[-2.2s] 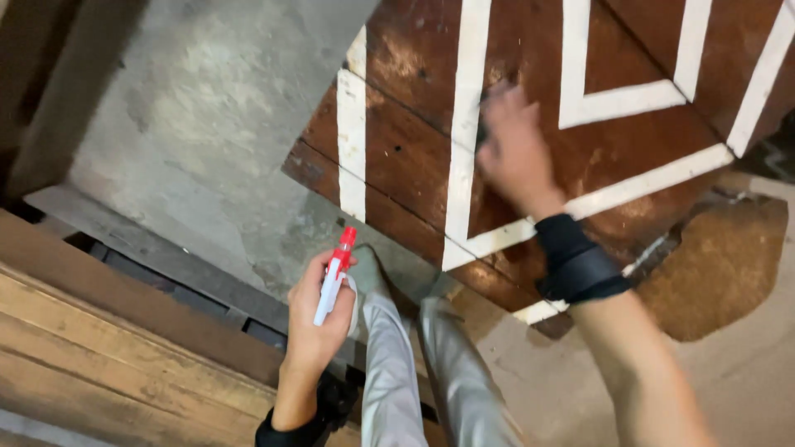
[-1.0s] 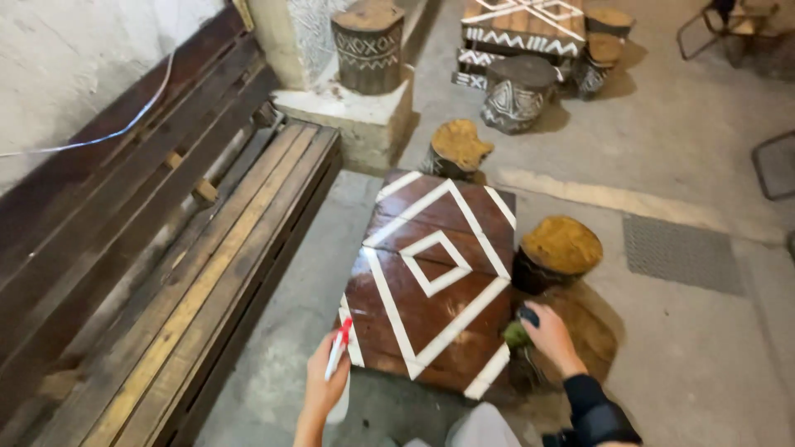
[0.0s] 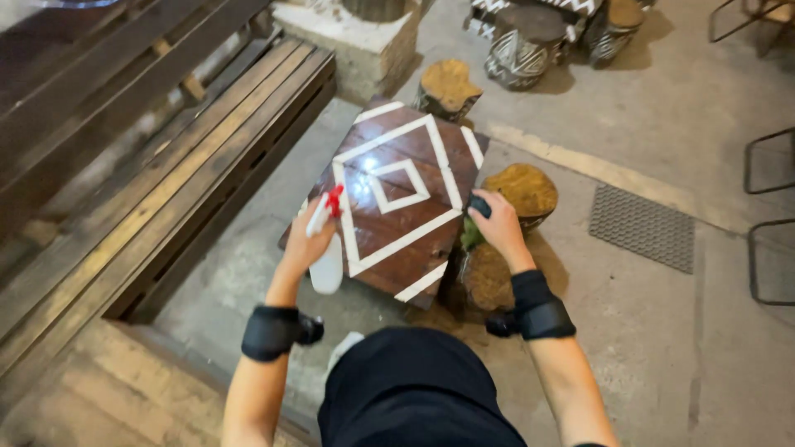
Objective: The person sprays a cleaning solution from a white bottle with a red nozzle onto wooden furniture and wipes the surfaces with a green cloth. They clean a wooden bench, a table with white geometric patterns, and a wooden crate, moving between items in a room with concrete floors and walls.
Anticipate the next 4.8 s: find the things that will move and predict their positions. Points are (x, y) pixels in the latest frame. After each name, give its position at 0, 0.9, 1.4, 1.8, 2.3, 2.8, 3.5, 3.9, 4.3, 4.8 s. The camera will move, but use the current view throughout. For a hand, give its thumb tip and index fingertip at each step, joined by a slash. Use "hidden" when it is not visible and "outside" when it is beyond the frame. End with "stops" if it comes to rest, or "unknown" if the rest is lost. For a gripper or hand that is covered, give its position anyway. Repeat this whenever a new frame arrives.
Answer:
white spray bottle with red nozzle: (325, 238) (259, 156) (243, 91) (237, 67) (250, 53) (304, 66) (340, 124) (336, 114) (351, 107) (351, 103)
green and black cloth: (475, 221) (353, 157) (355, 130) (343, 110) (332, 99) (377, 116) (393, 172) (363, 141) (380, 153) (390, 167)
left hand: (333, 221)/(333, 198) (268, 146)/(276, 130) (249, 87)/(259, 77) (246, 64)/(258, 60) (252, 55)/(266, 52) (305, 68)/(317, 68) (338, 124)/(346, 126) (335, 114)/(344, 116) (350, 108)/(359, 109) (349, 103)/(358, 106)
right hand: (471, 211)/(476, 192) (350, 149)/(354, 135) (360, 107)/(364, 114) (351, 104)/(356, 99) (354, 97)/(358, 92) (385, 115)/(389, 115) (378, 167)/(397, 173) (344, 142)/(361, 138) (358, 151)/(372, 151) (378, 161)/(391, 166)

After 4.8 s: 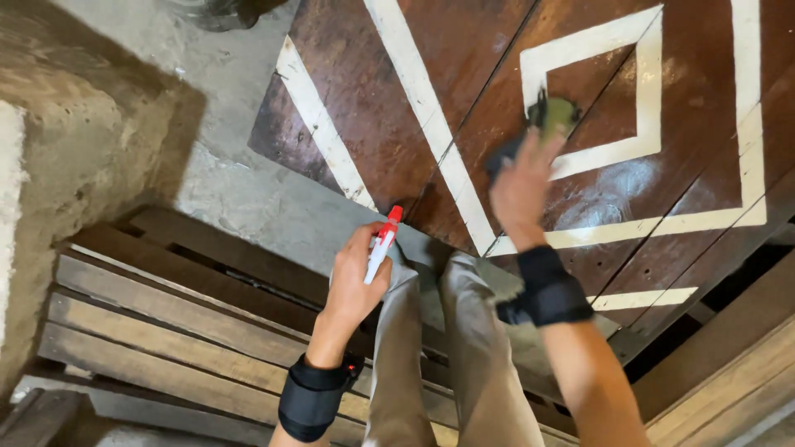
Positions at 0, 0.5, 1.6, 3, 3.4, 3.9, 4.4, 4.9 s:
white spray bottle with red nozzle: (379, 255) (468, 145) outside outside outside outside (457, 82) (453, 129)
green and black cloth: (539, 130) (595, 110) (579, 31) outside outside outside (534, 168) (511, 201)
left hand: (381, 259)/(382, 229) (480, 150)/(483, 108) (534, 3)/outside outside outside outside (473, 94)/(484, 82) (449, 135)/(471, 126)
right hand: (507, 161)/(537, 127) (566, 142)/(600, 106) (578, 64)/(588, 27) outside outside (366, 17)/outside (487, 177)/(523, 168) (468, 194)/(507, 194)

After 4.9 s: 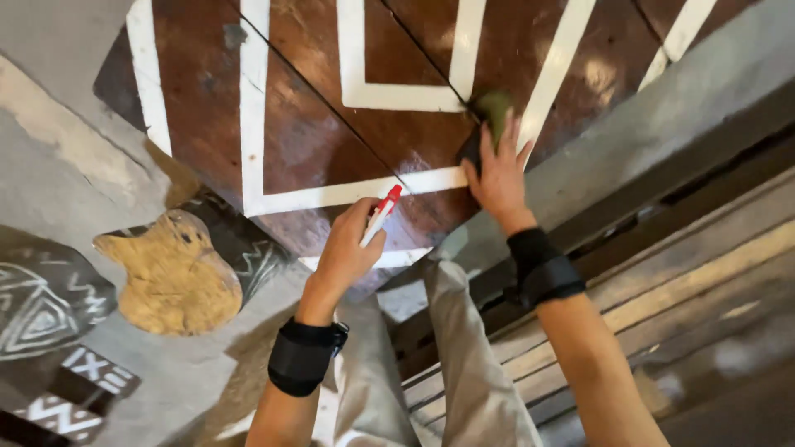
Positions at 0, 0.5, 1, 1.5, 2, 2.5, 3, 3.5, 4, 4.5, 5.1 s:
white spray bottle with red nozzle: (376, 223) (335, 233) (320, 257) (317, 268) (324, 254) (260, 230) (223, 236) (201, 201) (193, 125) (184, 83) (214, 135)
green and black cloth: (488, 127) (400, 205) (415, 198) (450, 200) (365, 233) (377, 236) (375, 235) (370, 253) (320, 218) (250, 116) (305, 167)
left hand: (379, 227)/(380, 206) (337, 239)/(346, 220) (323, 259)/(335, 242) (319, 277)/(328, 255) (323, 261)/(337, 241) (257, 238)/(273, 224) (219, 242)/(238, 228) (207, 203)/(231, 193) (191, 134)/(225, 131) (179, 88)/(217, 88) (206, 139)/(245, 141)
right hand: (461, 167)/(480, 129) (390, 245)/(394, 217) (394, 228)/(402, 202) (425, 224)/(444, 202) (346, 258)/(351, 234) (323, 229)/(374, 224) (310, 228)/(373, 222) (325, 220)/(372, 242) (288, 210)/(320, 213) (216, 117)/(240, 100) (275, 155)/(308, 155)

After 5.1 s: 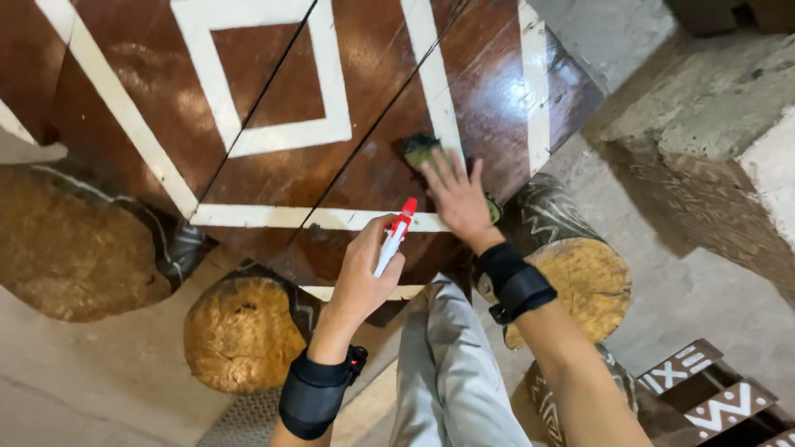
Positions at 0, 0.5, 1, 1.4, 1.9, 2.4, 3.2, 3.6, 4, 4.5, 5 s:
white spray bottle with red nozzle: (391, 246) (436, 158) (453, 185) (423, 198) (423, 179) (393, 236) (315, 335) (318, 352) (307, 350) (302, 322) (298, 311)
green and black cloth: (437, 168) (488, 20) (574, 91) (550, 77) (463, 143) (420, 207) (382, 285) (377, 286) (415, 236) (414, 241) (378, 244)
left hand: (396, 253)/(394, 221) (440, 168)/(440, 135) (457, 191)/(464, 162) (428, 204)/(433, 176) (429, 179)/(437, 154) (400, 246)/(411, 213) (325, 338)/(331, 312) (326, 356)/(332, 332) (317, 355)/(324, 333) (306, 326)/(311, 307) (301, 315)/(307, 293)
right hand: (428, 197)/(423, 165) (481, 61)/(485, 11) (550, 122)/(584, 96) (535, 106)/(565, 71) (487, 163)/(470, 132) (430, 235)/(430, 205) (411, 297)/(389, 276) (371, 306)/(355, 281) (413, 261)/(411, 237) (422, 268)/(429, 241) (406, 260)/(400, 227)

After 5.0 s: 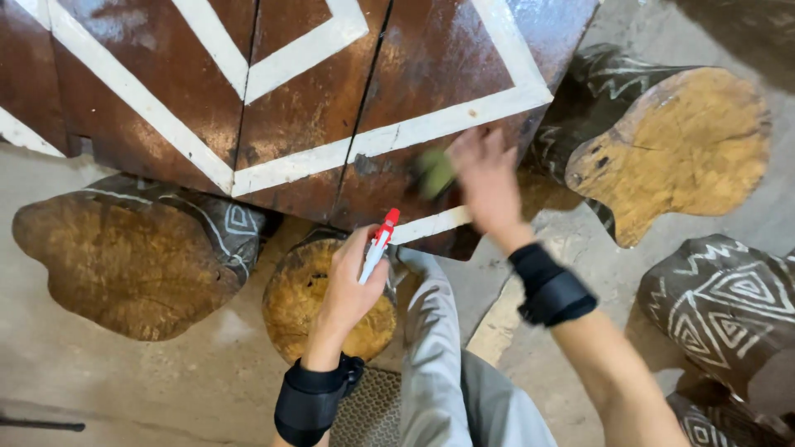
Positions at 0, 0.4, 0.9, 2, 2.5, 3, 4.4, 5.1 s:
white spray bottle with red nozzle: (375, 253) (364, 265) (295, 288) outside outside outside outside outside
green and black cloth: (437, 171) (395, 205) (327, 184) outside outside outside outside outside
left hand: (380, 258)/(379, 231) (367, 264)/(364, 236) (303, 291)/(294, 265) outside outside outside outside outside
right hand: (474, 179)/(456, 142) (387, 222)/(360, 193) (329, 192)/(290, 169) outside outside outside outside outside

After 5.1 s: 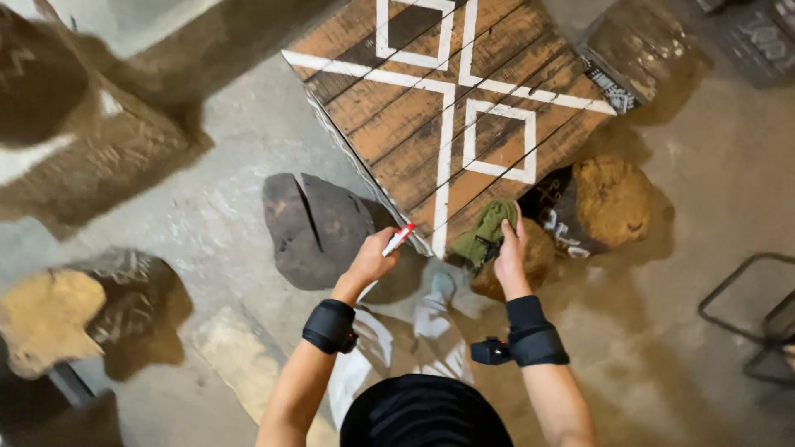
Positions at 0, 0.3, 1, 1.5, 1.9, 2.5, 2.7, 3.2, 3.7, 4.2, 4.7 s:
white spray bottle with red nozzle: (388, 253) (434, 228) (419, 214) (425, 219) (429, 246) (439, 266) (448, 274) (483, 251) (566, 184) (581, 168) (566, 172)
green and black cloth: (487, 231) (501, 213) (477, 162) (457, 192) (440, 218) (436, 242) (491, 197) (494, 195) (590, 126) (594, 107) (582, 109)
left hand: (394, 250)/(399, 238) (441, 224)/(442, 210) (420, 217)/(420, 207) (428, 221)/(426, 210) (432, 245)/(428, 240) (442, 271)/(437, 257) (450, 278)/(446, 267) (487, 254)/(480, 242) (573, 181)/(568, 173) (586, 167)/(582, 158) (570, 174)/(564, 166)
right hand: (505, 220)/(512, 203) (514, 199)/(513, 188) (472, 165)/(475, 151) (463, 199)/(450, 191) (439, 229)/(427, 219) (444, 254)/(431, 247) (498, 202)/(491, 189) (505, 201)/(495, 193) (594, 136)/(594, 117) (588, 113)/(592, 96) (585, 111)/(576, 101)

